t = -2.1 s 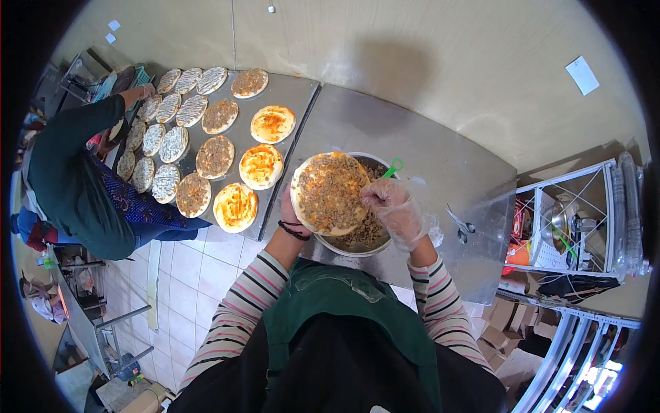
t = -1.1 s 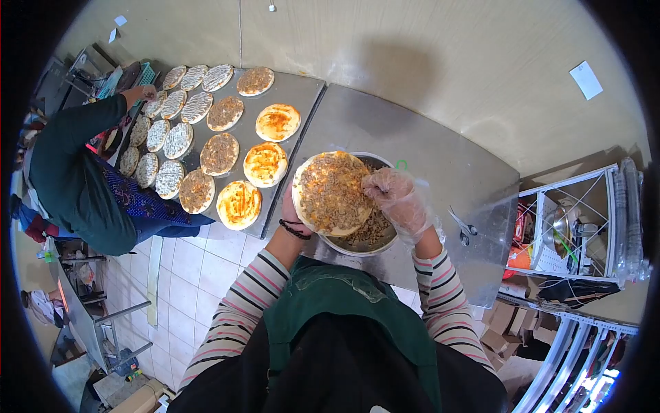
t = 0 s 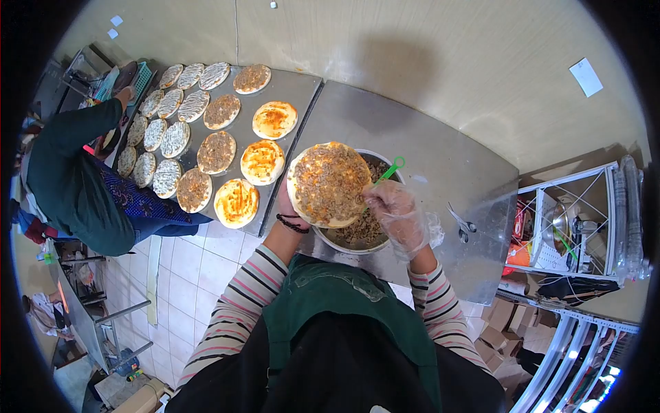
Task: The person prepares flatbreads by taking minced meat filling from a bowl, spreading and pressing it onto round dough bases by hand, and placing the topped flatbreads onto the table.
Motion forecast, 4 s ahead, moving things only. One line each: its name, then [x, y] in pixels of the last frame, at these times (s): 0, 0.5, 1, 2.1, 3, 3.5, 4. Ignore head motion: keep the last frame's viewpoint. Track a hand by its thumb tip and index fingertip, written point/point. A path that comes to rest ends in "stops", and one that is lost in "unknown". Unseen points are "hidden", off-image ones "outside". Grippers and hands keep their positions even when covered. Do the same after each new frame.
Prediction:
round flatbread with minced meat: [329, 185] [330, 180] [324, 172] [289, 81] stops
left hand: [291, 168]/[318, 158] [292, 166]/[318, 156] [297, 154]/[325, 141] [274, 79]/[286, 76] [244, 114]/[253, 132] [260, 106]/[274, 107] [257, 101]/[272, 100]
right hand: [371, 203]/[370, 197] [364, 205]/[363, 201] [343, 211]/[340, 205] [364, 221]/[367, 218] [369, 217]/[381, 208] [368, 224]/[378, 212] [380, 217]/[382, 207]

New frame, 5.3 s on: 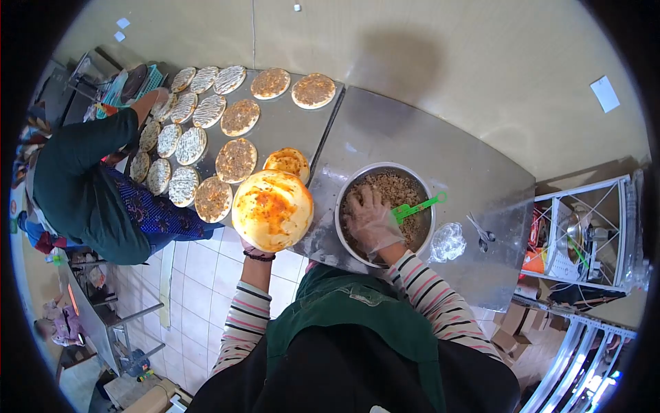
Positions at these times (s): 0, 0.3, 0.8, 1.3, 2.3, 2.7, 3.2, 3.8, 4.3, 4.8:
round flatbread with orange sauce: [272, 211] [308, 207] [372, 212] [373, 204] [376, 206] [372, 203] [378, 198] [381, 209] stops
left hand: [237, 210]/[259, 191] [273, 198]/[299, 184] [348, 191]/[375, 187] [351, 187]/[377, 180] [357, 185]/[380, 179] [353, 183]/[379, 179] [364, 176]/[392, 176] [356, 185]/[382, 183] stops
right hand: [349, 215]/[358, 202] [366, 213]/[364, 203] [407, 204]/[403, 192] [387, 216]/[385, 208] [387, 193]/[384, 192] [374, 200]/[372, 194] [380, 219]/[380, 213] [397, 194]/[399, 189] [381, 192]/[382, 189] [370, 212]/[371, 207]

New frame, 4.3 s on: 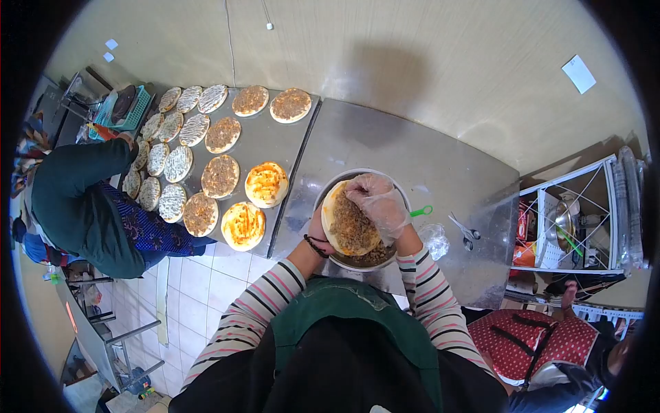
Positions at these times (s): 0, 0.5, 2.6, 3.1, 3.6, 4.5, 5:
round flatbread with orange sauce: [352, 217] [352, 213] [328, 207] [332, 208] [331, 210] [344, 221] [337, 215]
left hand: [331, 194]/[355, 188] [332, 193]/[355, 189] [300, 194]/[325, 185] [304, 193]/[329, 184] [302, 198]/[327, 188] [312, 204]/[338, 197] [306, 200]/[332, 191]
right hand: [350, 197]/[352, 193] [339, 216]/[340, 212] [374, 228]/[373, 225] [369, 219]/[367, 212] [370, 213]/[368, 210] [354, 192]/[353, 188] [367, 206]/[367, 202]

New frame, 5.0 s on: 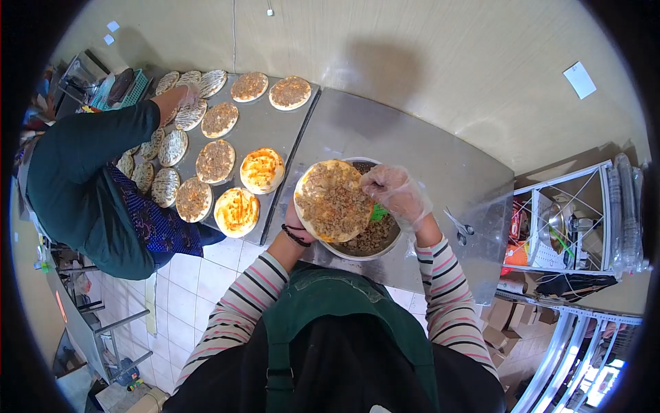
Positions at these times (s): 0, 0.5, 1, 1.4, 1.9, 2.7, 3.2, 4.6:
round flatbread with orange sauce: [333, 200] [334, 200] [322, 203] [340, 215] [342, 216] [336, 214] [337, 210] [257, 131]
left hand: [303, 184]/[329, 176] [302, 183]/[328, 176] [292, 187]/[315, 180] [310, 197]/[334, 192] [313, 197]/[337, 193] [305, 194]/[331, 189] [307, 189]/[332, 184] [240, 123]/[252, 117]
right hand: [365, 191]/[365, 188] [372, 188]/[372, 186] [363, 228]/[366, 224] [362, 186]/[361, 183] [350, 188]/[350, 184] [359, 178]/[356, 174] [363, 181]/[362, 176] [359, 218]/[359, 210]

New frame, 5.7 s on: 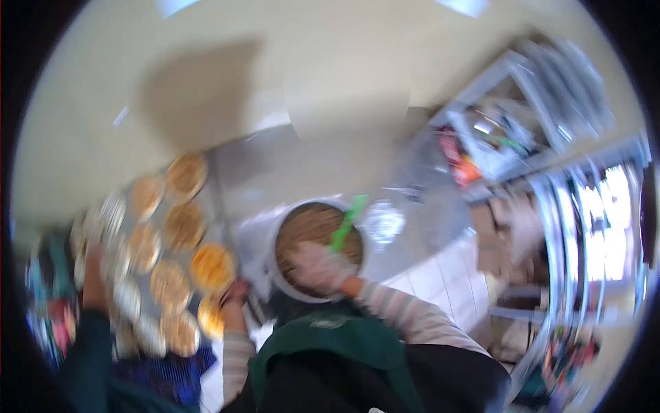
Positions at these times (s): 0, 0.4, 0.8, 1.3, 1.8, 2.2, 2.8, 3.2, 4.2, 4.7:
round flatbread with orange sauce: [212, 267] [239, 284] [232, 293] [235, 301] [243, 266] [301, 255] [301, 244] [303, 250] [302, 254] [292, 249]
left hand: [275, 224]/[293, 226] [417, 192]/[429, 206] [426, 195]/[440, 207] [422, 187]/[444, 198] [227, 261]/[247, 240] [274, 255]/[291, 234] [280, 246]/[295, 226] [281, 252]/[294, 233] [278, 257]/[294, 237] [267, 260]/[282, 239]
right hand: [299, 273]/[300, 267] [288, 275]/[291, 270] [306, 282]/[297, 258] [301, 275]/[302, 267] [332, 237]/[319, 236] [320, 244]/[307, 235] [323, 255]/[319, 251] [310, 248]/[307, 243] [306, 267]/[304, 263] [326, 277]/[326, 275]

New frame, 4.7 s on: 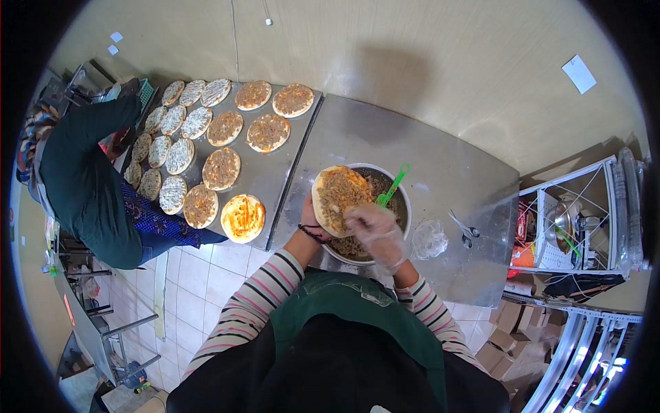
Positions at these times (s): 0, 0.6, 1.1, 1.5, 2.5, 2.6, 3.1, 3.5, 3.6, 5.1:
round flatbread with orange sauce: [341, 200] [325, 211] [334, 215] [333, 214] [325, 202] [325, 202] [330, 204] [328, 201] [329, 200] [336, 191]
left hand: [317, 185]/[340, 177] [300, 195]/[322, 186] [311, 199]/[333, 191] [307, 197]/[331, 190] [295, 190]/[318, 178] [294, 191]/[318, 180] [303, 189]/[327, 180] [302, 186]/[324, 176] [302, 186]/[324, 176] [308, 173]/[337, 163]
right hand: [354, 221]/[355, 220] [366, 224]/[365, 222] [367, 210]/[368, 206] [355, 197]/[353, 190] [356, 237]/[358, 234] [346, 240]/[349, 237] [363, 211]/[363, 207] [353, 222]/[353, 219] [350, 223]/[351, 220] [376, 197]/[372, 189]

